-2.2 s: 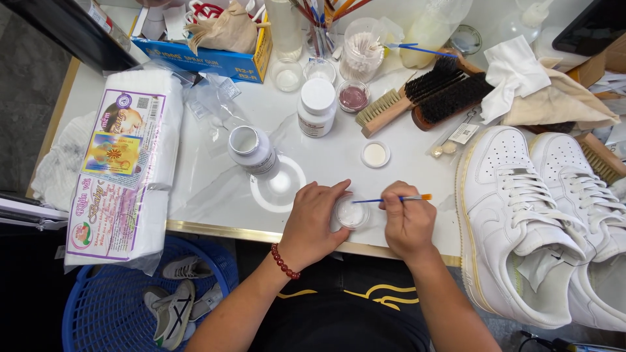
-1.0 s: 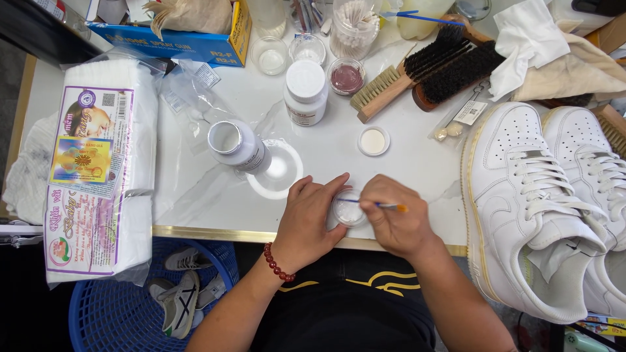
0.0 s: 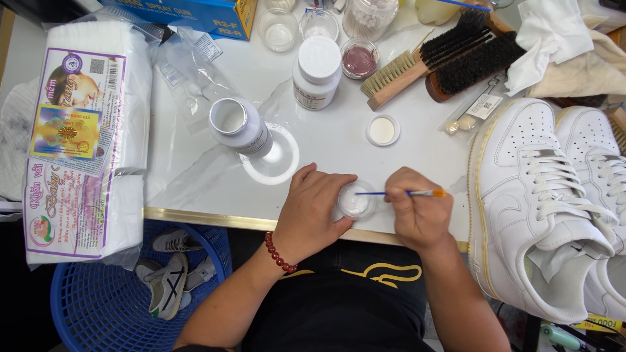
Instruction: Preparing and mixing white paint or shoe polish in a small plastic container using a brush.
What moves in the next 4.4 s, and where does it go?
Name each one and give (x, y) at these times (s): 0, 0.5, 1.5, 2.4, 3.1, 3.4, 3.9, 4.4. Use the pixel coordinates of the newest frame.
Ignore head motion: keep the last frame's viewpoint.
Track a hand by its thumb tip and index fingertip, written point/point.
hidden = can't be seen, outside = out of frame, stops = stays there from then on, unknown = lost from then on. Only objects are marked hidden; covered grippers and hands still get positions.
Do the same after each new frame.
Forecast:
small clear plastic cup of white paint: (356, 200) (357, 201) (357, 204) (354, 205) (361, 208) (368, 207) stops
thin blue paintbrush with orange bristles: (400, 194) (404, 197) (403, 201) (405, 205) (407, 208) (423, 205) stops
left hand: (352, 219)/(354, 179) (354, 222)/(355, 181) (356, 221)/(353, 181) (280, 240)/(264, 211) (358, 230)/(363, 178) (360, 222)/(365, 185) (358, 224)/(365, 186) (364, 227)/(366, 189)
right hand: (390, 184)/(389, 188) (393, 185)/(394, 188) (397, 193)/(393, 195) (404, 198)/(400, 199) (400, 199)/(397, 200) (416, 196)/(412, 200) (409, 199)/(407, 200) (412, 194)/(410, 197)

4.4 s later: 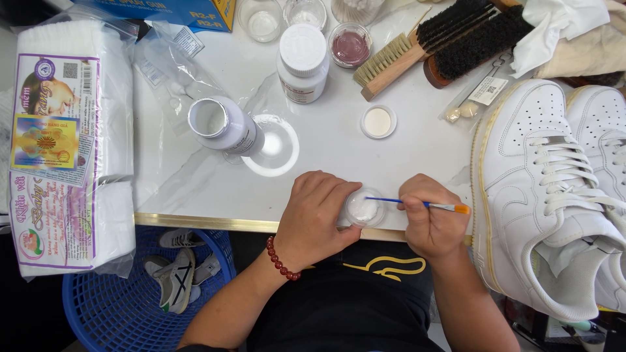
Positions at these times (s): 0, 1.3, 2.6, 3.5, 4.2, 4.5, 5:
thin blue paintbrush with orange bristles: (417, 203) (395, 221) (402, 219) (397, 216) (410, 218) (405, 222) (406, 221)
right hand: (407, 193)/(406, 195) (374, 216)/(383, 215) (384, 210)/(390, 213) (381, 211)/(385, 210) (394, 214)/(395, 211) (387, 219)/(391, 213) (389, 216)/(393, 214)

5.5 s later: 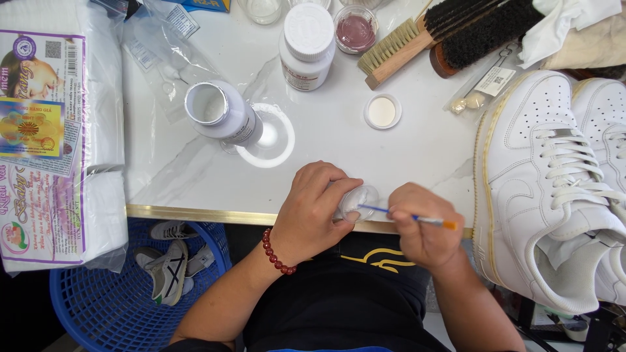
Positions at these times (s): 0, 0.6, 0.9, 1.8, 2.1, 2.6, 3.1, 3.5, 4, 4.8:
thin blue paintbrush with orange bristles: (408, 215) (399, 218) (405, 211) (398, 206) (407, 214) (388, 221) (400, 202) (396, 210) (401, 201) (378, 204)
left hand: (357, 215)/(359, 184) (356, 216)/(356, 182) (356, 216)/(355, 181) (358, 221)/(352, 177) (358, 220)/(352, 177) (358, 221)/(353, 178) (357, 219)/(353, 177) (357, 220)/(352, 177) (357, 218)/(352, 176) (353, 217)/(359, 166)
right hand: (394, 210)/(394, 208) (386, 216)/(388, 209) (390, 208)/(391, 204) (385, 195)/(388, 195) (395, 202)/(397, 203) (372, 211)/(377, 212) (387, 190)/(390, 192) (381, 198)/(385, 198) (388, 187)/(390, 191) (365, 192)/(367, 194)

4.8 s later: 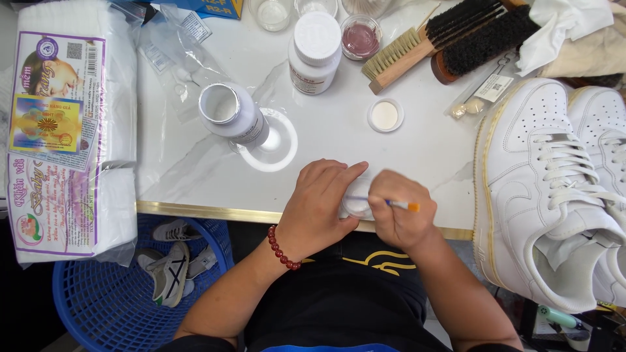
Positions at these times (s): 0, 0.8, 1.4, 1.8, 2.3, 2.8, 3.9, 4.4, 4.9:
small clear plastic cup of white paint: (358, 199) (361, 199) (361, 199) (361, 198) (359, 197) (360, 200) (360, 212) (368, 224) (376, 227)
thin blue paintbrush with orange bristles: (383, 201) (410, 194) (404, 192) (402, 202) (388, 189) (390, 211) (443, 174) (469, 179) (443, 180)
left hand: (357, 217)/(365, 165) (359, 215)/(366, 166) (360, 215)/(365, 166) (360, 216)/(367, 166) (361, 218)/(366, 167) (369, 217)/(363, 175) (353, 229)/(352, 157) (352, 239)/(360, 165) (363, 248)/(364, 176)
right hand: (370, 190)/(373, 192) (399, 179)/(399, 184) (394, 177)/(396, 183) (391, 188)/(392, 191) (377, 176)/(381, 180) (374, 198)/(381, 202) (434, 161)/(420, 178) (467, 161)/(447, 188) (450, 158)/(431, 187)

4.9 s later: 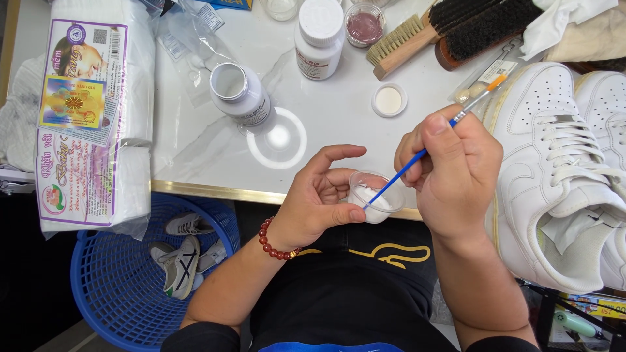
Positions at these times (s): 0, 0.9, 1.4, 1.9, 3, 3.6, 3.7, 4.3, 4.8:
small clear plastic cup of white paint: (374, 197) (359, 191) (361, 185) stops
thin blue paintbrush with orange bristles: (434, 142) (415, 203) (425, 198) (406, 184) (395, 177) (393, 174) (411, 169) (415, 172) (414, 176)
left hand: (360, 213)/(364, 151) (359, 199)/(357, 161) (364, 199)/(356, 150) (365, 203)/(361, 148) (358, 201)/(362, 145) (359, 198)/(361, 144) (360, 198)/(361, 145) (360, 198)/(356, 159) (358, 198)/(355, 163)
right hand: (439, 119)/(424, 151) (405, 192)/(404, 194) (415, 187)/(413, 187) (394, 172)/(395, 175) (380, 169)/(384, 173) (379, 165)/(385, 176) (403, 155)/(399, 166) (407, 156)/(403, 165) (402, 165)/(403, 168)

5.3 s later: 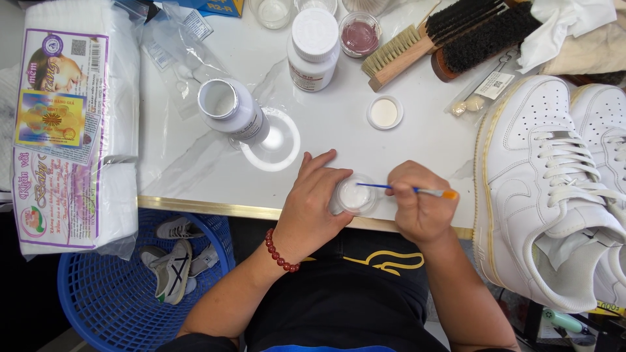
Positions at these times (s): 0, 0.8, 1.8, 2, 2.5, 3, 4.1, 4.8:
thin blue paintbrush with orange bristles: (407, 190) (403, 190) (388, 193) (402, 185) (393, 194) (383, 196) (396, 186) (401, 185)
right hand: (398, 180)/(396, 181) (386, 177)/(392, 180) (372, 183)/(377, 186) (388, 172)/(390, 180) (378, 181)/(383, 186) (364, 186)/(372, 189) (382, 171)/(385, 179) (389, 171)/(389, 180)

